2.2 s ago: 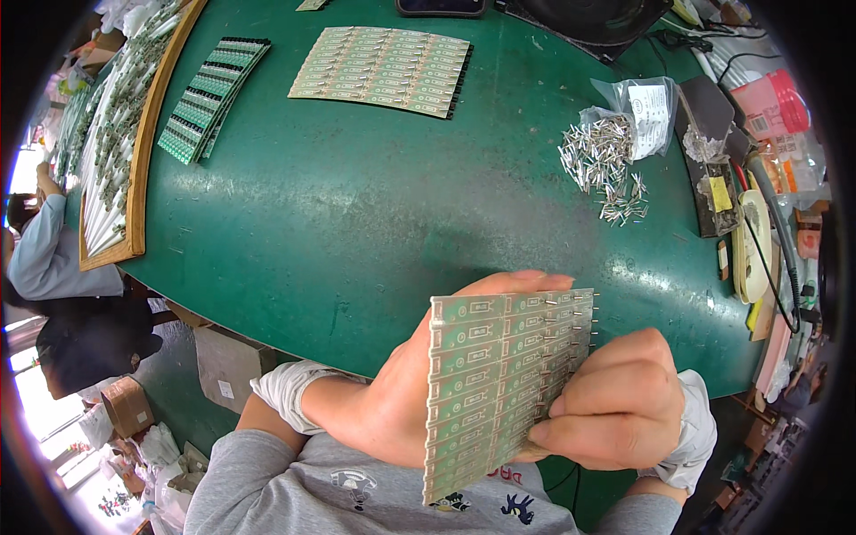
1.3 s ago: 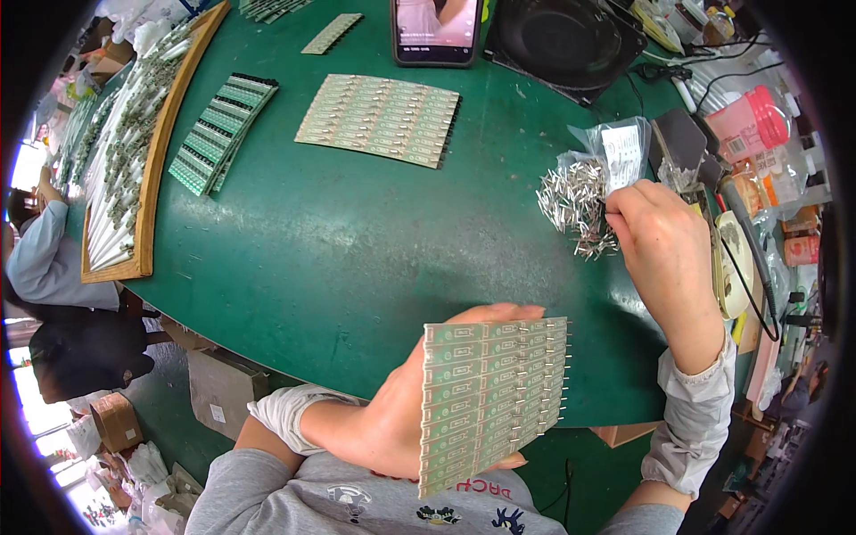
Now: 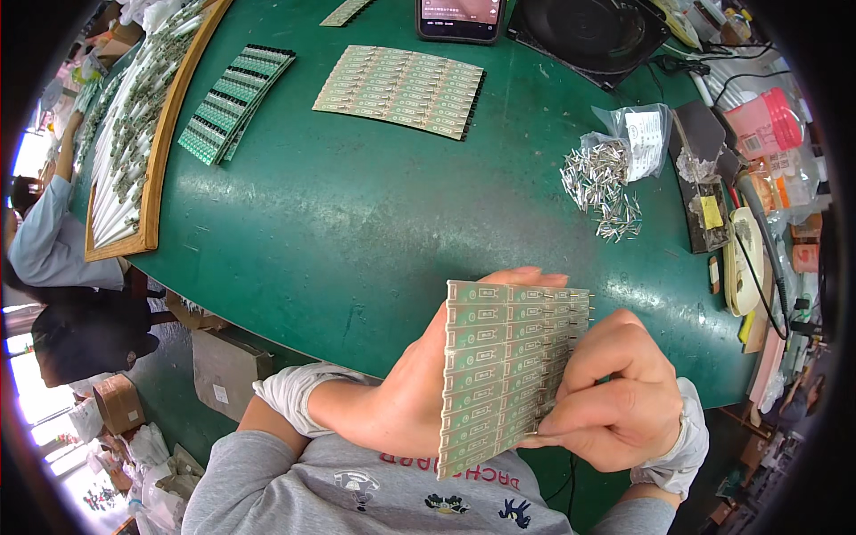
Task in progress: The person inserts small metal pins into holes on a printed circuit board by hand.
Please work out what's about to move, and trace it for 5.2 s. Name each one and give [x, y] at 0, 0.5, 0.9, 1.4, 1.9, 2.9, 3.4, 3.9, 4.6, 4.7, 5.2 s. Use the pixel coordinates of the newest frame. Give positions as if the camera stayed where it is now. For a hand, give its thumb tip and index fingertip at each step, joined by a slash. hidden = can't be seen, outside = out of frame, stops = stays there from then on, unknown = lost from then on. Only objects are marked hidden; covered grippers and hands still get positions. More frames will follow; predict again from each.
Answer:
green circuit board panel: [514, 366] [513, 370] [511, 372] [511, 372] [511, 370] [517, 377] [562, 370] [570, 368] [569, 373] [572, 377] [571, 383]
small metal pin: hidden hidden hidden hidden hidden hidden hidden hidden hidden [637, 209] [614, 234]
left hand: [536, 434]/[514, 262] [532, 443]/[512, 263] [532, 446]/[515, 258] [532, 437]/[518, 255] [530, 433]/[519, 251] [528, 460]/[534, 272] [517, 459]/[538, 284] [520, 455]/[529, 287] [516, 460]/[536, 292] [516, 460]/[544, 298] [513, 466]/[549, 309]
right hand: [533, 433]/[545, 418] [535, 434]/[547, 419] [534, 433]/[547, 418] [556, 429]/[545, 426] [542, 434]/[539, 425] [548, 429]/[576, 309] [595, 428]/[614, 312] [643, 219]/[649, 208] [655, 231]/[656, 216] [657, 233]/[655, 210] [629, 243]/[633, 228]

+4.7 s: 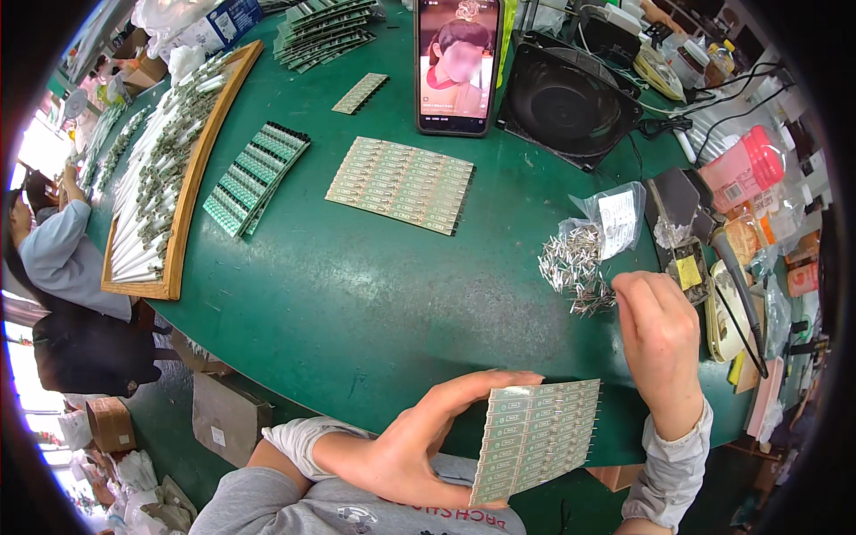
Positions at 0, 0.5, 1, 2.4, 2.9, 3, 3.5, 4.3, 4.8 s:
small metal pin: [610, 282] [585, 310] [534, 404] [528, 410] hidden hidden hidden hidden hidden
left hand: [494, 506]/[512, 371] [492, 510]/[517, 381] [496, 510]/[523, 387] stops
right hand: [630, 301]/[626, 282] [599, 316]/[601, 304] [539, 411]/[547, 390] [556, 427]/[543, 400] [569, 403]/[557, 378] [596, 357]/[587, 324] [599, 303]/[598, 285] [590, 366]/[600, 351] [535, 426]/[544, 407]

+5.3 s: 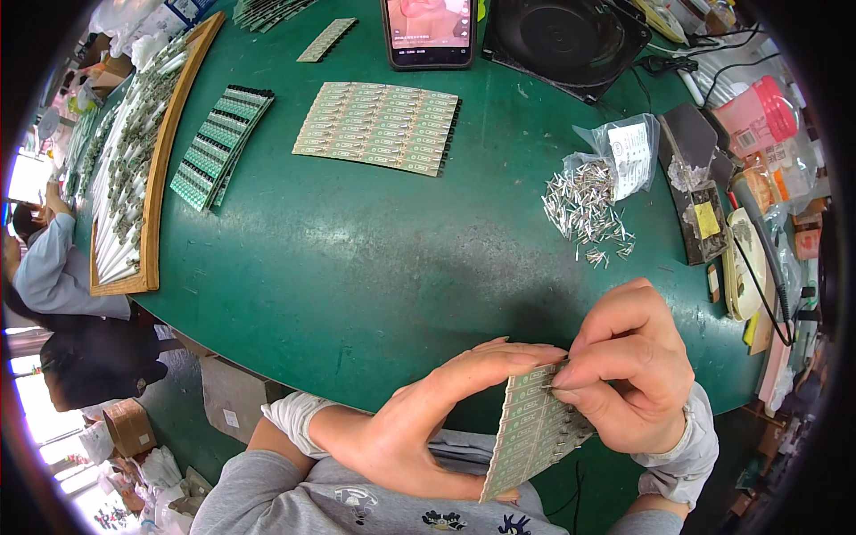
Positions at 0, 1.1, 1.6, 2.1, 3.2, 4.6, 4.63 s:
small metal pin: hidden hidden hidden [617, 236] [544, 416] hidden hidden
right hand: [548, 394]/[561, 373] [562, 403]/[552, 389] [644, 270]/[647, 252] [638, 264]/[642, 256] [546, 421]/[554, 402] [563, 430]/[547, 420] [563, 431]/[546, 421]

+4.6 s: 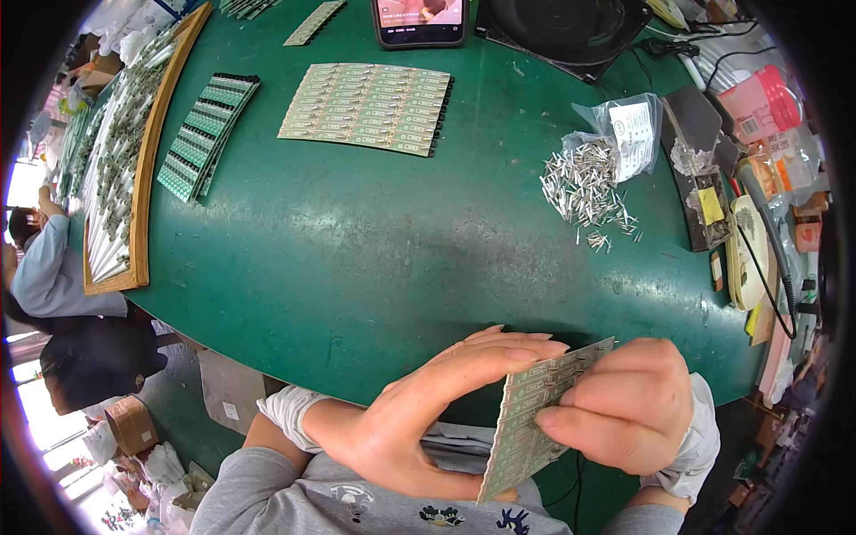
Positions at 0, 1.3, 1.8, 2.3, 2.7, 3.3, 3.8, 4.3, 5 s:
small metal pin: hidden [625, 232] [557, 404] [550, 400] [550, 410] hidden hidden hidden hidden
left hand: [502, 501]/[535, 348] [504, 497]/[537, 346] [510, 489]/[541, 348] [509, 488]/[545, 350] [504, 501]/[542, 349] [502, 501]/[536, 348] [504, 492]/[534, 347] [510, 488]/[538, 345] [506, 488]/[521, 320]
right hand: [565, 426]/[548, 418] [649, 262]/[648, 243] [557, 410]/[570, 390] [554, 410]/[562, 390] [573, 415]/[568, 393] [570, 415]/[559, 397] [643, 308]/[642, 281] [653, 258]/[651, 239] [585, 396]/[596, 386]

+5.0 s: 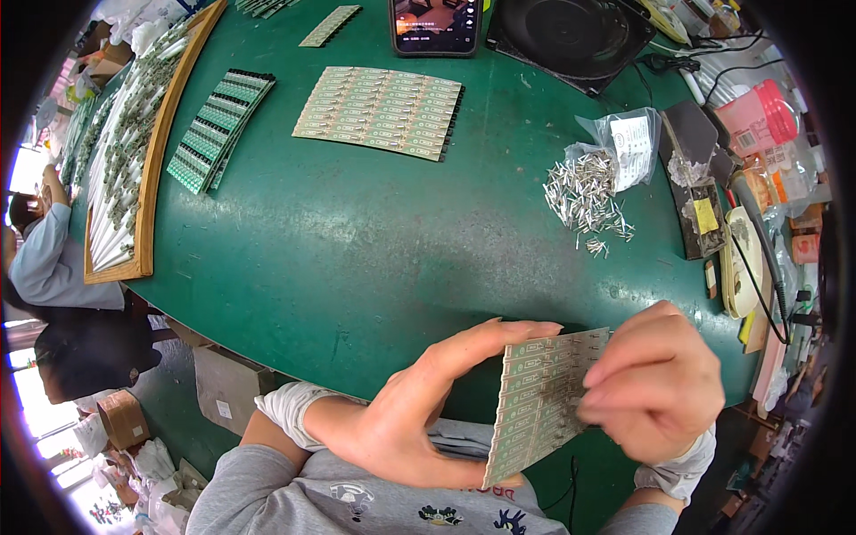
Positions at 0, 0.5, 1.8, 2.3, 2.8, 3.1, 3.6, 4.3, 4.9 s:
small metal pin: [574, 407] [539, 405] hidden hidden hidden hidden hidden hidden hidden
small metal pin: hidden hidden hidden hidden hidden [561, 416] [537, 422] hidden hidden
right hand: [581, 390]/[592, 377] [539, 418]/[547, 395] [570, 415]/[554, 409] [590, 272]/[591, 256] [615, 285]/[617, 265] [560, 414]/[574, 399] [539, 431]/[546, 409] [546, 424]/[541, 415] [624, 315]/[618, 290]

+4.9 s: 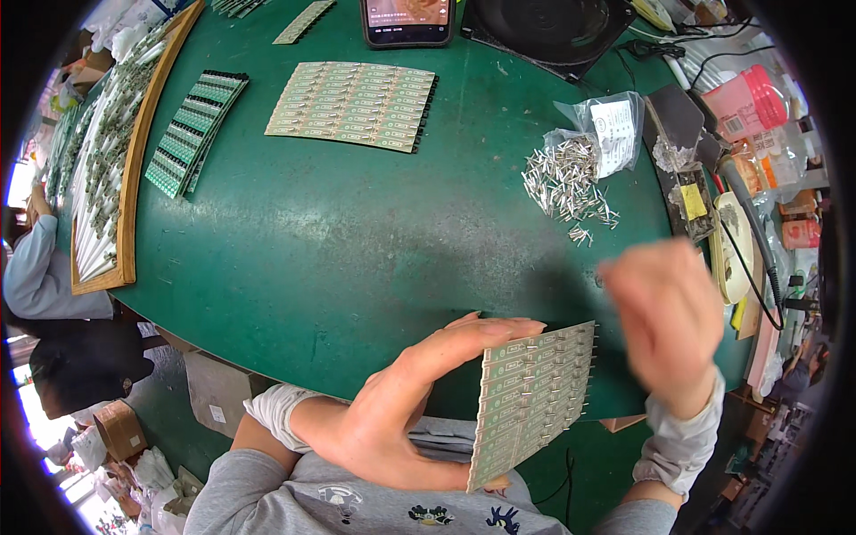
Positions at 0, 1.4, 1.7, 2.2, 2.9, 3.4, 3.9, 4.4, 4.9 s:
right hand: [615, 305]/[608, 279] [533, 428]/[538, 416] [526, 434]/[533, 416] [554, 438]/[537, 427] [561, 438]/[536, 436] [609, 252]/[609, 234] [604, 258]/[603, 245] [620, 254]/[625, 241] [527, 437]/[533, 425]

